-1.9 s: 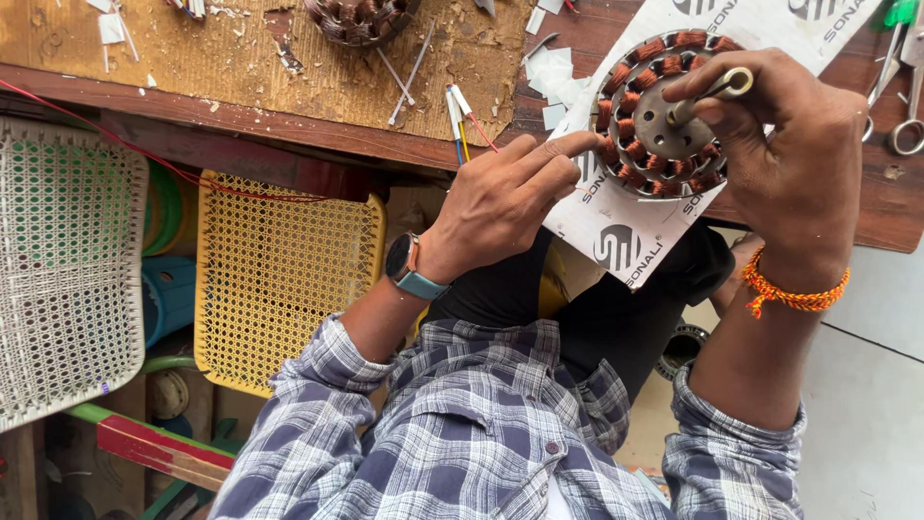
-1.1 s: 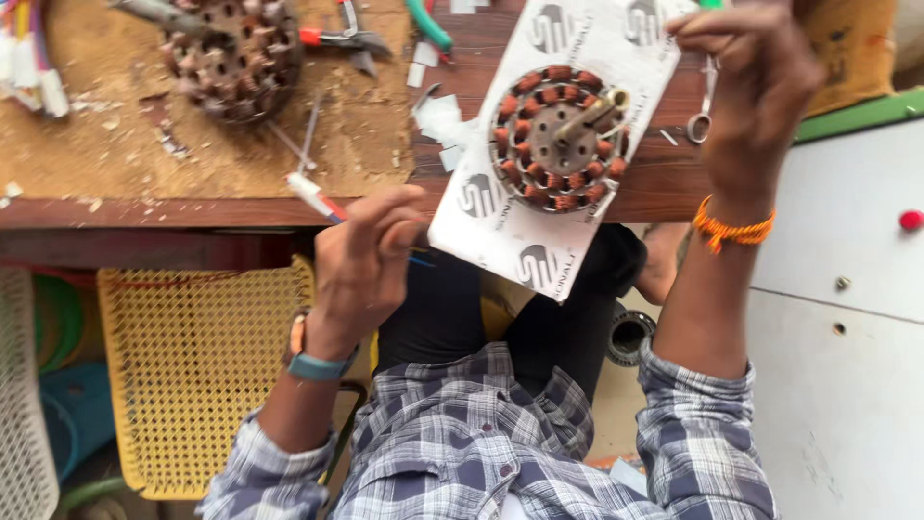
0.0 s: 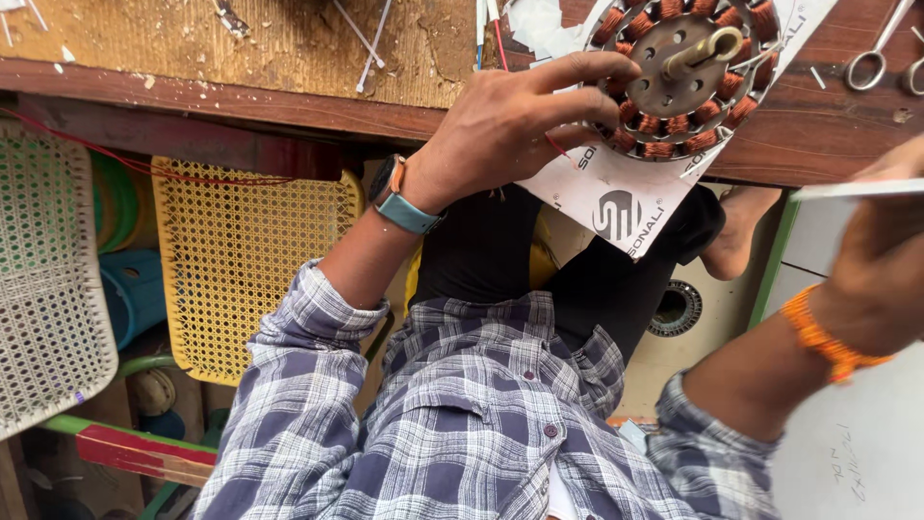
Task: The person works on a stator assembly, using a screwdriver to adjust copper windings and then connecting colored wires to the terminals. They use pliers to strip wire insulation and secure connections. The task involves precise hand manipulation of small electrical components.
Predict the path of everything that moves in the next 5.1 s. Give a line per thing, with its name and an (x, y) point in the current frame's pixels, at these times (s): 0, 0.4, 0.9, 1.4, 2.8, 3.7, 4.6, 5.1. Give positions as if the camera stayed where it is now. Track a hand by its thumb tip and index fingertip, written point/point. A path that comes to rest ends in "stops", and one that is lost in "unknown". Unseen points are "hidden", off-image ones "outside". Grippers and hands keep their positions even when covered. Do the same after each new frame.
copper-wound stator with brass-coloured shaft: (679, 69) (664, 88) (656, 84) (663, 82) (667, 81) (664, 89) (676, 85) (643, 75)
green-handled screwdriver: (888, 186) (739, 167) (713, 160) (674, 174) (688, 161) (850, 207) (844, 243) (786, 225)
red, yellow and blue wires with white sleeves: (491, 32) (482, 62) (565, 127) (572, 123) (574, 130) (511, 57) (518, 63) (472, 70)
left hand: (595, 139)/(608, 117) (591, 147)/(596, 117) (599, 132)/(592, 112) (599, 129)/(594, 112) (603, 132)/(600, 116) (585, 145)/(596, 133) (597, 136)/(605, 120) (565, 112)/(562, 78)
right hand: (895, 175)/(910, 162) (714, 184)/(736, 131) (691, 171)/(720, 135) (652, 176)/(685, 143) (662, 160)/(701, 121) (867, 232)/(860, 182) (870, 279)/(837, 223) (812, 249)/(809, 197)

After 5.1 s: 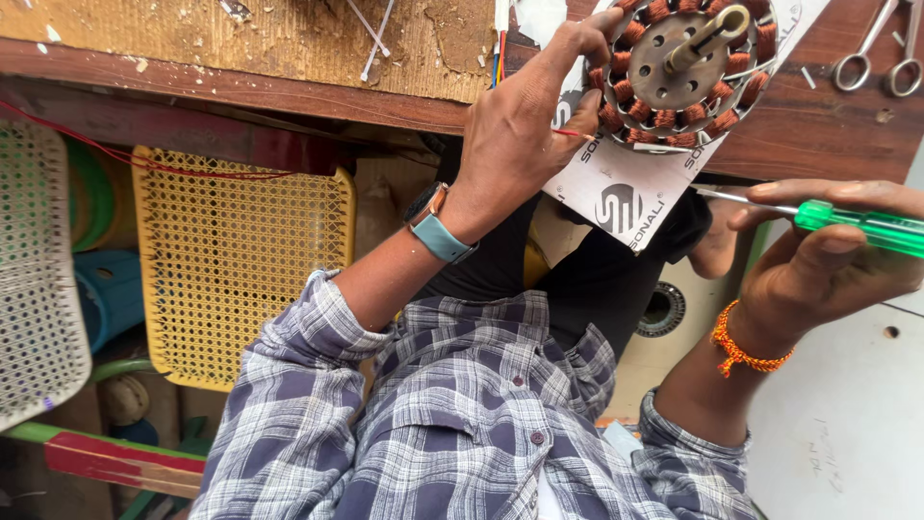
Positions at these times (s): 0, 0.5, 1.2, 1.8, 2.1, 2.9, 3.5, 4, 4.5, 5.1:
copper-wound stator with brass-coloured shaft: (679, 61) (706, 77) (713, 87) (698, 90) (705, 87) (695, 81) stops
green-handled screwdriver: (826, 217) (830, 172) (806, 178) (803, 182) (789, 168) (703, 166) (756, 154) (772, 150) (770, 171) (742, 167)
red, yellow and blue wires with white sleeves: (500, 51) (525, 69) (524, 81) (519, 96) (534, 88) stops
left hand: (593, 98)/(594, 62) (565, 143)/(641, 135) (585, 159)/(668, 159) (602, 154)/(675, 146) (605, 158)/(657, 128) (611, 170)/(653, 128) (607, 175)/(654, 123) (610, 173)/(660, 122) (609, 156)/(661, 119) (601, 150)/(657, 118)
right hand: (853, 242)/(844, 192) (868, 194)/(847, 159) (791, 196)/(796, 164) (803, 212)/(816, 168) (782, 194)/(796, 147) (680, 163)/(705, 154) (757, 158)/(769, 142) (781, 164)/(787, 142) (763, 175)/(782, 164) (718, 158)/(739, 155)

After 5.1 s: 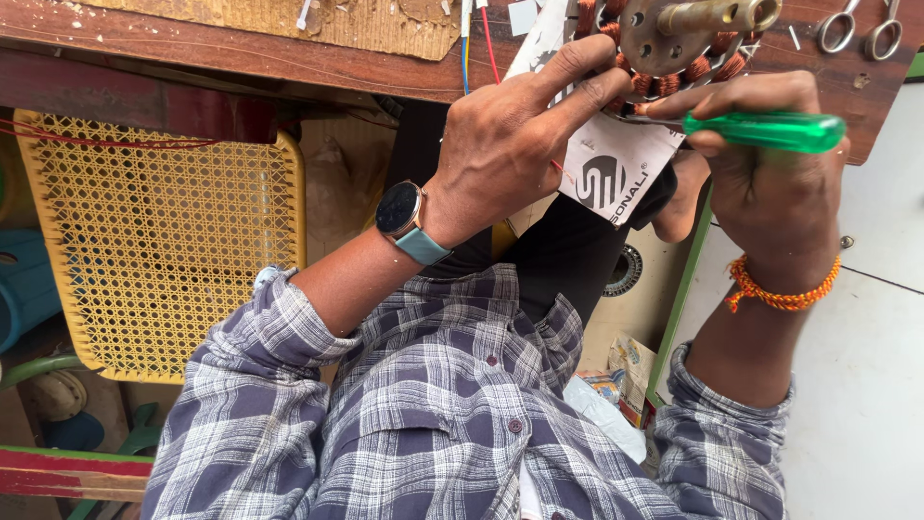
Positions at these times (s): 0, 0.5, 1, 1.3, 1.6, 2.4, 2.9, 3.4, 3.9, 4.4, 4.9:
copper-wound stator with brass-coloured shaft: (663, 32) (660, 31) (668, 11) outside outside outside outside stops
green-handled screwdriver: (729, 127) (681, 150) outside stops
red, yellow and blue wires with white sleeves: (476, 43) (478, 42) (475, 14) outside outside outside (391, 22) (349, 164) (402, 230) (550, 272) (511, 310)
left hand: (559, 108)/(620, 69) (567, 115)/(621, 70) (563, 111)/(615, 70) (578, 71)/(624, 42) outside (534, 51)/outside (501, 122)/(528, 52) (532, 257)/(553, 210) (572, 332)/(617, 321) (511, 224)/(517, 185) (529, 202)/(551, 173)
right hand: (689, 115)/(711, 110) (663, 158)/(675, 129) outside/(841, 1) (814, 98)/(836, 77) (808, 95)/(804, 100) (556, 138)/(599, 88) (507, 160)/(523, 140) (539, 185)/(545, 181) (603, 280)/(591, 272) (791, 302)/(762, 286) (673, 265)/(663, 258)

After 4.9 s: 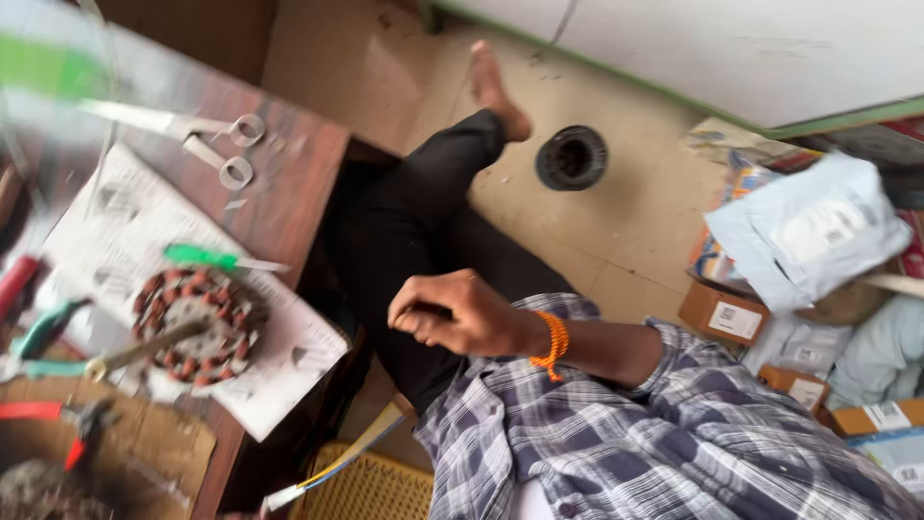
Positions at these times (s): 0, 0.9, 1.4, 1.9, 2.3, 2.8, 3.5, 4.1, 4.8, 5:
copper-wound stator with brass-coloured shaft: (198, 325) (198, 325) (198, 325) (198, 325) (199, 298) (213, 269) (235, 266) (239, 263) stops
red, yellow and blue wires with white sleeves: (318, 480) (238, 413) (269, 418) outside (186, 408) (210, 406) (238, 403) (248, 389) stops
left hand: (253, 436)/(245, 415) (215, 358)/(200, 341) outside outside (225, 365)/(216, 344) (224, 299)/(200, 297) (285, 284)/(267, 265) (290, 274)/(274, 259) (294, 276)/(282, 262) (295, 280)/(286, 265)
right hand: (405, 321)/(402, 320) (307, 261)/(287, 244) (375, 350)/(372, 318) (397, 252)/(403, 244) (315, 260)/(280, 206) (257, 217)/(231, 209) (307, 252)/(330, 246) (328, 256)/(334, 244) (265, 248)/(285, 228) (269, 250)/(281, 225)

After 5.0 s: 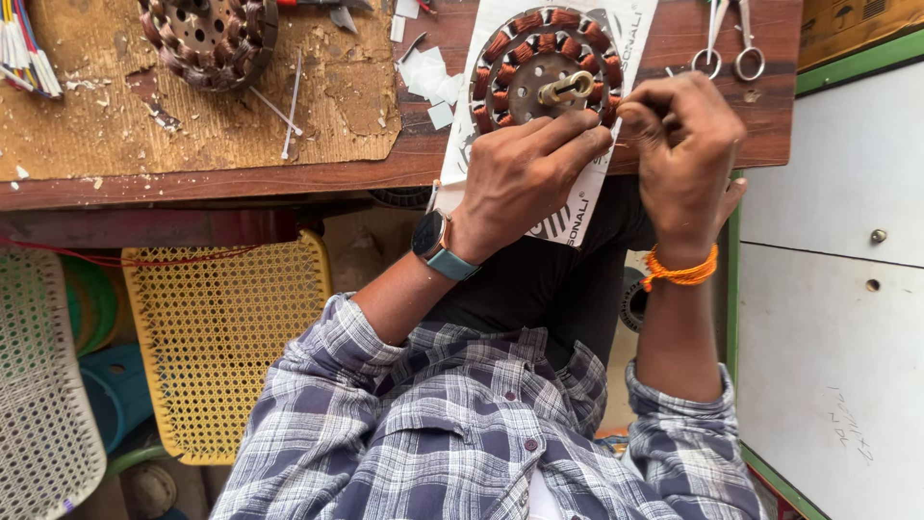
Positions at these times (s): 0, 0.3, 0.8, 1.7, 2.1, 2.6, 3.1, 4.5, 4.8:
copper-wound stator with brass-coloured shaft: (547, 87) (545, 84) (547, 79) (544, 81) (545, 80) (586, 23) (584, 32) (578, 42) (571, 59)
red, yellow and blue wires with white sleeves: (446, 185) (450, 186) (454, 181) (453, 179) (451, 175) (474, 135) hidden (474, 149) (470, 162)
left hand: (586, 148)/(601, 131) (598, 142)/(602, 128) (596, 140)/(606, 122) (593, 153)/(603, 133) (586, 154)/(594, 138) (607, 102)/(618, 89) (581, 72)/(583, 62) (586, 92)/(596, 70) (618, 102)/(619, 80)
right hand: (608, 105)/(632, 97) (606, 148)/(623, 149) (603, 167)/(619, 161) (611, 149)/(630, 154) (619, 132)/(633, 141) (690, 219)/(652, 230) (746, 275)/(713, 277) outside (746, 203)/(711, 194)

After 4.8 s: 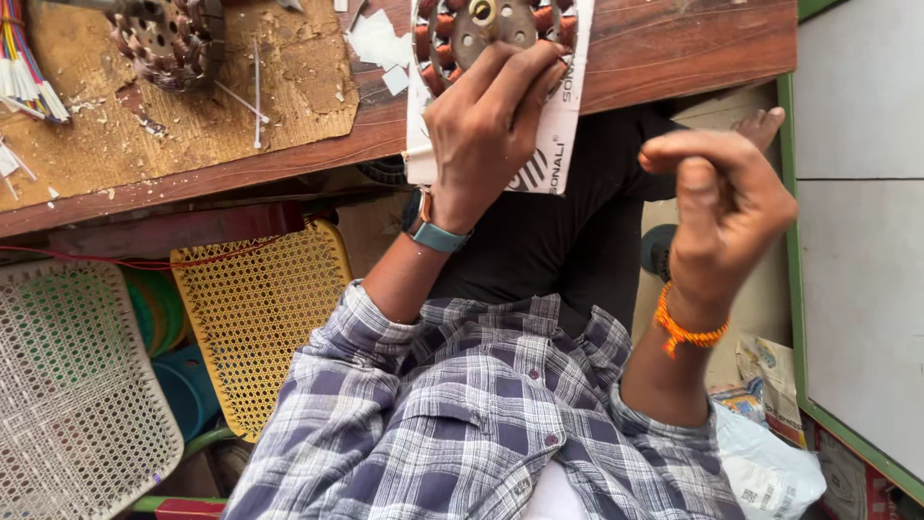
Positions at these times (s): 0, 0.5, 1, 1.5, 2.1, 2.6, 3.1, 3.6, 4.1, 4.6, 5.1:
left hand: (559, 63)/(553, 40) (551, 62)/(552, 34) (552, 74)/(554, 51) (552, 70)/(548, 47) (553, 70)/(547, 44) (545, 84)/(554, 61) (551, 77)/(545, 51) (563, 93)/(554, 65) (559, 92)/(555, 70) (561, 75)/(550, 55) (561, 66)/(552, 47)
right hand: (701, 151)/(673, 146) (636, 35)/(626, 6) (580, 77)/(587, 47) (583, 85)/(592, 77) (566, 87)/(586, 81) (560, 43)/(582, 36) (563, 79)/(584, 77) (572, 77)/(591, 76) (588, 43)/(609, 49) (569, 73)/(580, 57) (616, 10)/(596, 35)

